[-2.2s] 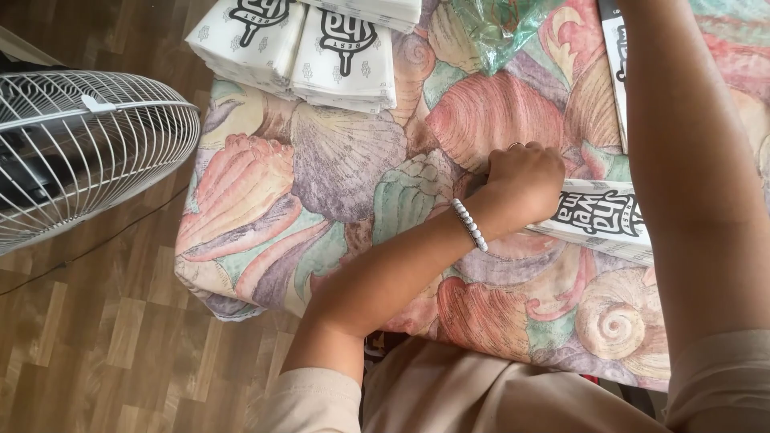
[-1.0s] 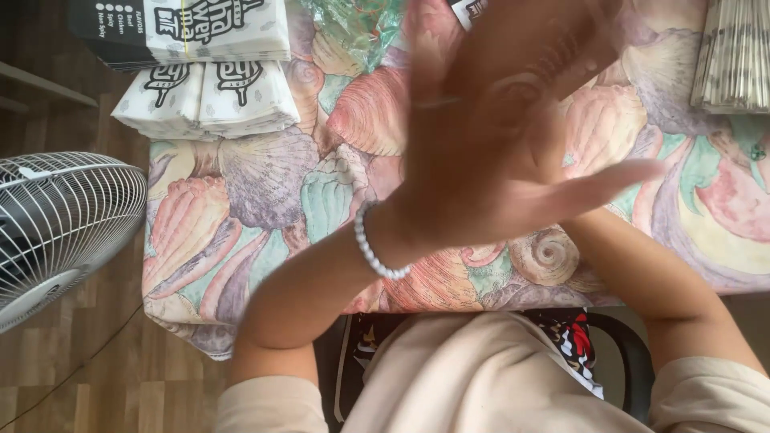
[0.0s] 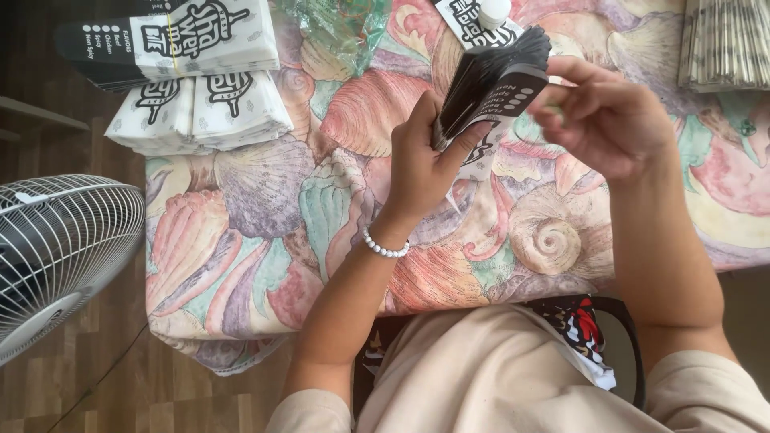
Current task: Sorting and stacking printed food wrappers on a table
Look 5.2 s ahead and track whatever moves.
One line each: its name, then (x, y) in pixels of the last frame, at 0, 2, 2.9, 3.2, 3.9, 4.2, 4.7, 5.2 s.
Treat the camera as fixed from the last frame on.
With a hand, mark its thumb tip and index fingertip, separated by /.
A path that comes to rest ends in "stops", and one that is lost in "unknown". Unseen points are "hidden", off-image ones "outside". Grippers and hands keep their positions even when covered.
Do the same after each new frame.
slim stack of black-and-white printed wrappers: (481, 114) (479, 123) (484, 125) (487, 133) (476, 117) (469, 124) (471, 113) (469, 114)
green rubber band: (556, 114) (502, 90) (473, 121) (471, 139) (456, 128) (457, 124) (460, 119) (460, 111)
left hand: (485, 127)/(444, 137) (482, 139)/(452, 141) (486, 148)/(454, 73) (480, 134)/(428, 141) (458, 143)/(415, 155) (442, 130)/(411, 148) (458, 147)/(445, 132) (453, 148)/(435, 145)
right hand: (572, 115)/(561, 93) (486, 146)/(494, 63) (506, 113)/(519, 83) unknown

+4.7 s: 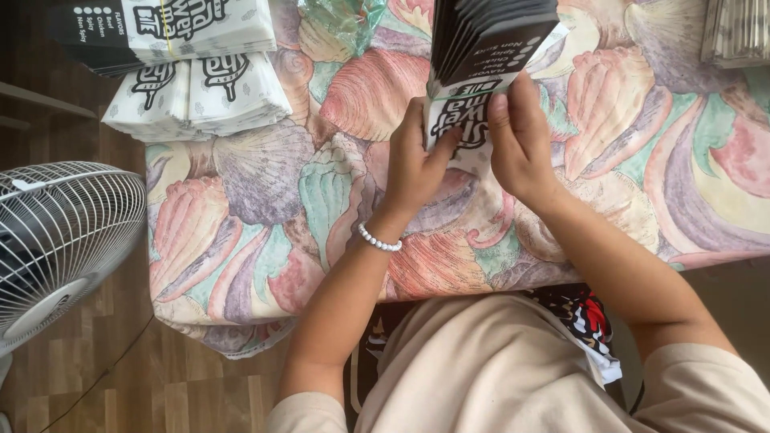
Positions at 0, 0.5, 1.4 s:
left hand: (461, 128)/(448, 111) (457, 128)/(438, 126) (423, 114)/(411, 85)
right hand: (500, 93)/(483, 78) (499, 80)/(482, 67) (497, 97)/(482, 98)

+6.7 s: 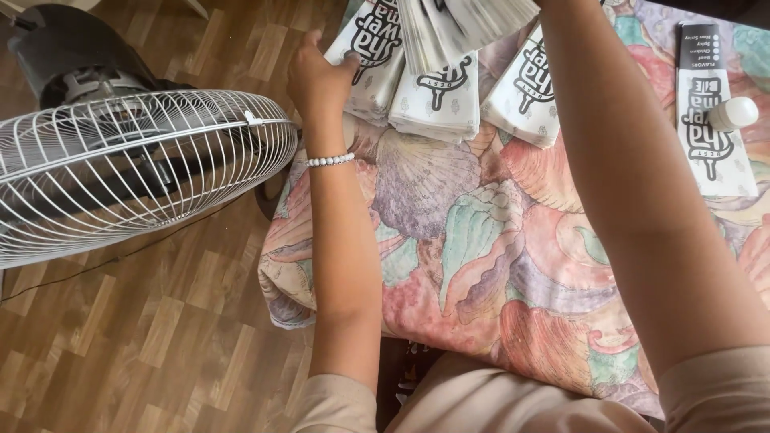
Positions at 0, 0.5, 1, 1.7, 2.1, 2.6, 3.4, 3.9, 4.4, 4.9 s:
slim stack of black-and-white printed wrappers: (532, 72) (532, 72) (532, 72) (532, 72) (532, 72) (532, 72) (543, 58) (535, 56) (532, 70) (532, 70)
thick wrapper bundle with yellow band: hidden hidden (355, 9) (373, 23) (376, 31) (411, 39) (505, 61) stops

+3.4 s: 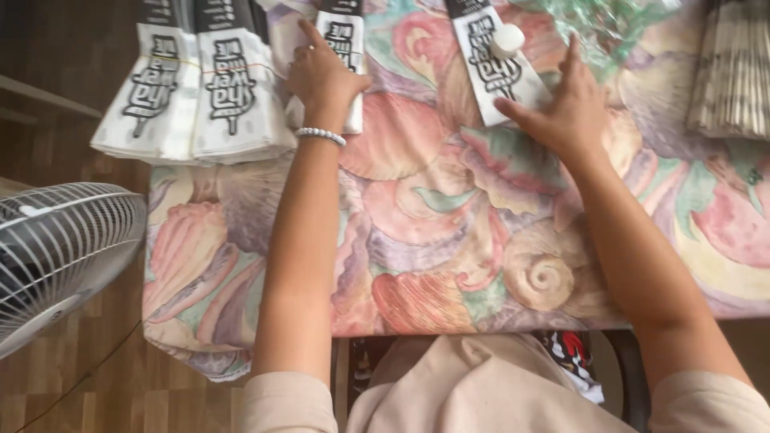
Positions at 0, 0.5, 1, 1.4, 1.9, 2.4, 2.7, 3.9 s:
slim stack of black-and-white printed wrappers: (340, 54) (327, 56) (326, 70) stops
small bunch of printed wrappers: hidden hidden hidden hidden outside (654, 145) (533, 180) (499, 188)
left hand: (378, 82)/(298, 21) (368, 79)/(292, 37) (442, 120)/(435, 87) (440, 123)/(440, 90) (497, 112)/(514, 91) (506, 114)/(506, 80) (473, 187)/(446, 105) (418, 194)/(425, 192)
right hand: (502, 104)/(577, 38) (483, 111)/(548, 40) (490, 115)/(521, 67) (548, 116)/(545, 91) outside unknown

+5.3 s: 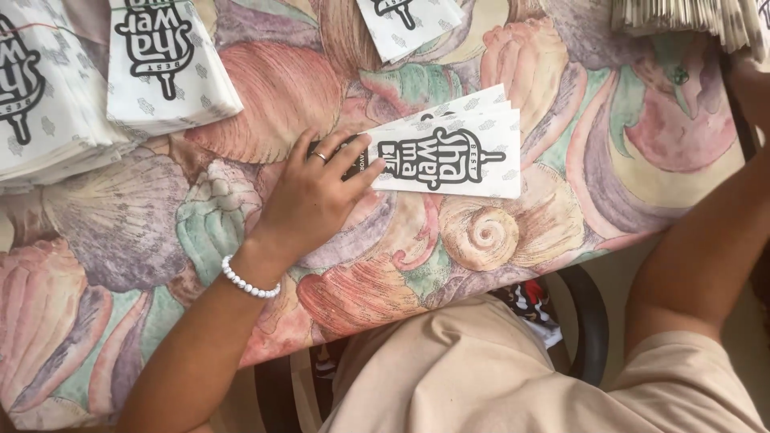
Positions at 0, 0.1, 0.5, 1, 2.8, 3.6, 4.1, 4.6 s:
small bunch of printed wrappers: hidden hidden (760, 19) hidden (446, 128) (474, 127) (474, 126) (434, 155)
left hand: (375, 194)/(379, 162) (377, 194)/(379, 164) (368, 180)/(383, 158) (348, 170)/(346, 121) (324, 143)/(297, 142) (340, 168)/(340, 160) (355, 195)/(314, 148) (354, 191)/(352, 151)

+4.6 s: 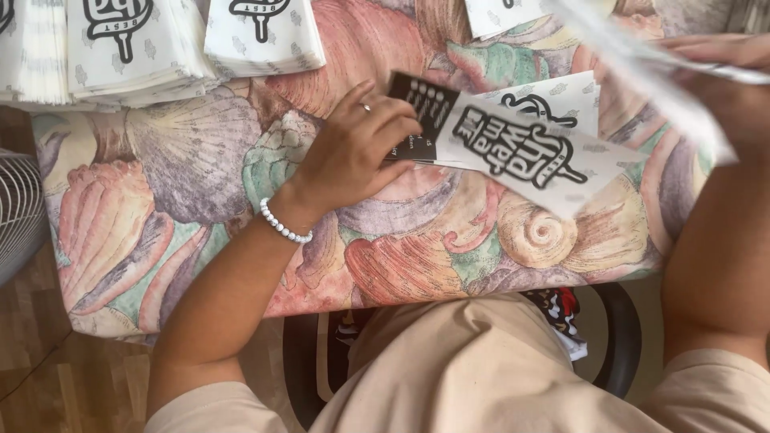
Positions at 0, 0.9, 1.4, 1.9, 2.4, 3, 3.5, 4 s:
small bunch of printed wrappers: (505, 144) (529, 114) (499, 136) stops
small bunch of printed wrappers: hidden hidden outside (733, 71) (521, 109) (558, 123) (573, 151) (564, 136)
left hand: (416, 167)/(426, 125) (446, 162)/(488, 79) (447, 140)/(475, 109) (448, 123)/(462, 51) (434, 90)/(443, 76) (425, 88)/(421, 70) (441, 132)/(456, 21) (438, 107)/(447, 89)
right hand: (673, 57)/(659, 48) (673, 123)/(715, 27) outside unknown

